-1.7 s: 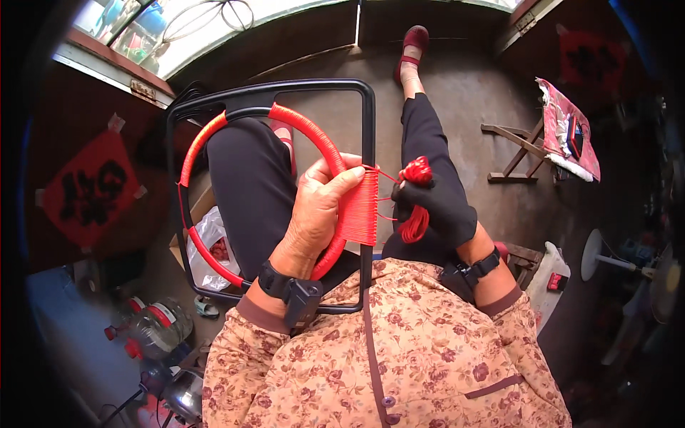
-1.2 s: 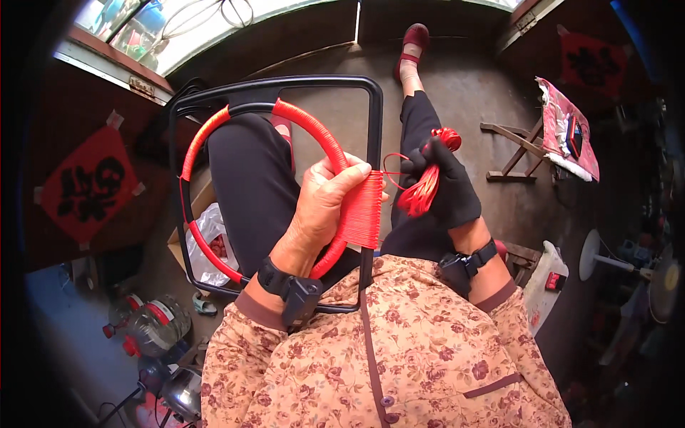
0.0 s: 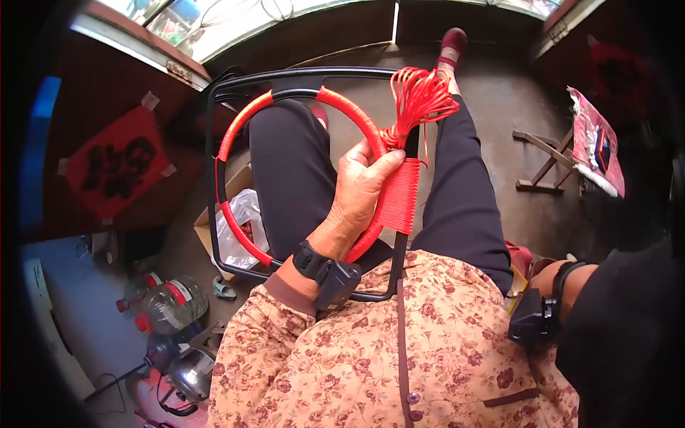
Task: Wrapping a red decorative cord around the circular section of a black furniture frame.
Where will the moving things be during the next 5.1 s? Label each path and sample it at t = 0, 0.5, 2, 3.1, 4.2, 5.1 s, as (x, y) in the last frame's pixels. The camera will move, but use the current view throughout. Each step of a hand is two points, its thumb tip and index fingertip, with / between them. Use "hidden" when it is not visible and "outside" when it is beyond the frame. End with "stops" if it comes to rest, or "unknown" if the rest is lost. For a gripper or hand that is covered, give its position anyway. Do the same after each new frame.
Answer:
black frame with red-wrapped ring: (310, 180) (295, 185) (298, 179) (300, 183) (300, 180) (304, 179)
bundle of red cord: (413, 107) (391, 128) (535, 211) (498, 177) (387, 137) (483, 182)
left hand: (399, 152)/(403, 138) (378, 148)/(381, 131) (397, 169)/(394, 166) (394, 160)/(397, 163) (389, 160)/(389, 144) (397, 161)/(399, 162)
right hand: (390, 43)/(405, 8) (375, 53)/(386, 37) (563, 151)/(549, 173) (506, 145)/(493, 142) (394, 151)/(414, 97) (490, 163)/(481, 155)

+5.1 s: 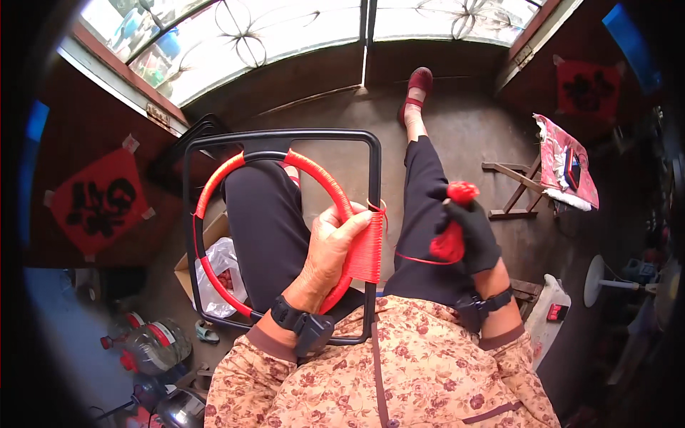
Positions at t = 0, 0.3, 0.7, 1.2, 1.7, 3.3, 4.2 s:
bundle of red cord: (454, 223) (423, 229) (429, 214) (423, 141) (358, 178) (426, 210) (482, 208)
left hand: (367, 213)/(370, 212) (366, 215)/(365, 207) (369, 212)/(372, 213) (358, 207)/(345, 190) (371, 212)/(378, 201) (372, 214)/(371, 208) (367, 207)/(368, 212)
right hand: (459, 204)/(451, 196) (410, 211)/(403, 219) (443, 180)/(430, 197) (443, 157)/(436, 133) (394, 205)/(393, 197) (409, 196)/(402, 186) (507, 173)/(493, 172)

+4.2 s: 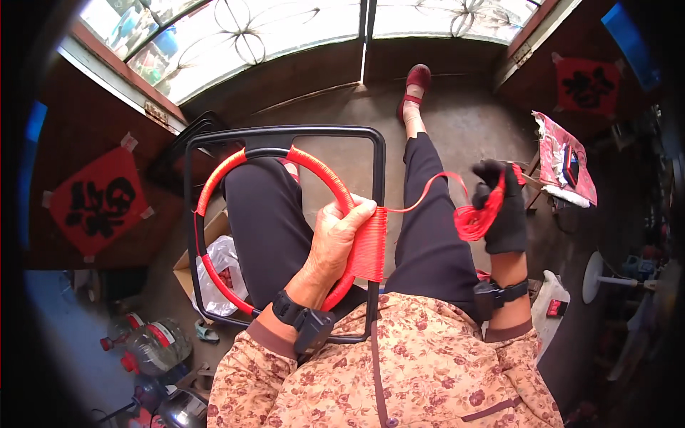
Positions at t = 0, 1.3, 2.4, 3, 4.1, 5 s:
bundle of red cord: (487, 205) (362, 173) (502, 220) (436, 221) (452, 198) (419, 177)
left hand: (375, 201)/(375, 207) (369, 203)/(367, 185) (375, 206)/(375, 205) (380, 207)/(381, 200) (365, 197)/(365, 191) (383, 207)/(383, 208)
right hand: (512, 171)/(498, 170) (390, 183)/(388, 154) (509, 209)/(505, 205) (436, 195)/(427, 206) (444, 178)/(449, 172) (441, 175)/(426, 166)

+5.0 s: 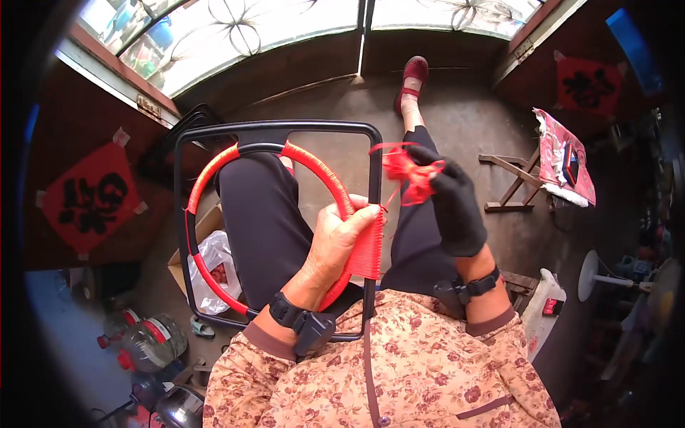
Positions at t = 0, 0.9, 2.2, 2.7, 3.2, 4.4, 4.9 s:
black frame with red-wrapped ring: (277, 227) (275, 226) (300, 202) (331, 187) hidden (498, 186) (398, 198)
bundle of red cord: (412, 174) (413, 235) (485, 250) (530, 268) (582, 220) (507, 256) (497, 242)
left hand: (375, 206)/(376, 206) (367, 206)/(364, 188) (345, 187)/(348, 187) (330, 162)/(331, 157) unknown
right hand: (435, 172)/(420, 162) (397, 217)/(392, 219) (476, 240)/(477, 238) (551, 238)/(536, 234) (611, 227)/(605, 216) (502, 243)/(503, 234) (493, 218)/(488, 214)

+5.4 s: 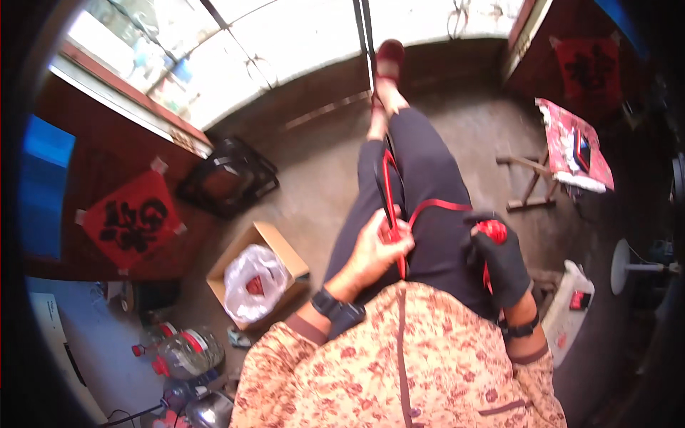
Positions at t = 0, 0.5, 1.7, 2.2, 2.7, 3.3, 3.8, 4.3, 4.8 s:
bundle of red cord: (490, 246) (491, 238) (421, 208) (343, 221) (314, 334) (396, 241) (392, 219) (507, 335) (413, 239)
left hand: (412, 241)/(402, 212) (380, 250)/(376, 234) (407, 215)/(405, 196) (346, 203)/(358, 202) (336, 357)/(323, 339) (407, 235)/(395, 214) (384, 209)/(386, 205) (382, 229)/(410, 256) (354, 280)/(366, 282)
right hand: (475, 231)/(468, 222) (495, 207)/(473, 206) (424, 200)/(422, 182) (453, 209)/(465, 175) (409, 286)/(404, 278) (462, 317)/(451, 307) (430, 202)/(424, 189) (567, 304)/(537, 294) (401, 246)/(410, 222)

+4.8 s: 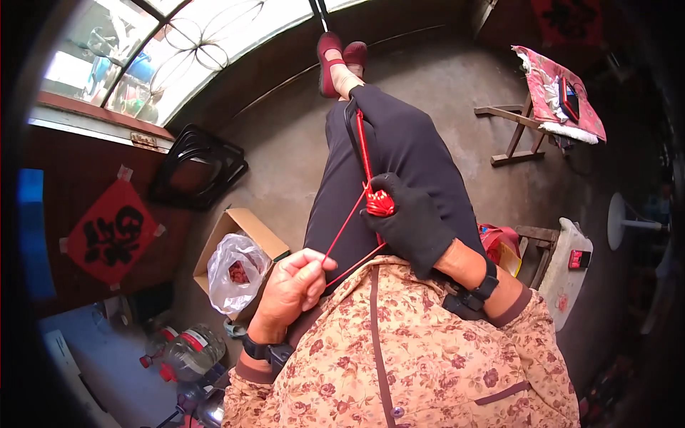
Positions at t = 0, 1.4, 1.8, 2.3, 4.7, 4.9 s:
bundle of red cord: (379, 204) (260, 241) (349, 211) (226, 173) (435, 163) (375, 184)
left hand: (316, 261)/(330, 260) (258, 243)/(256, 213) (372, 208)/(358, 193) (213, 165)/(229, 147) (230, 251)/(240, 185) (353, 172)/(358, 155)
right hand: (366, 214)/(373, 186) (382, 268)/(369, 247) (411, 266)/(402, 257) (402, 170)/(396, 161) (429, 129)/(435, 127) (382, 141)/(390, 124)

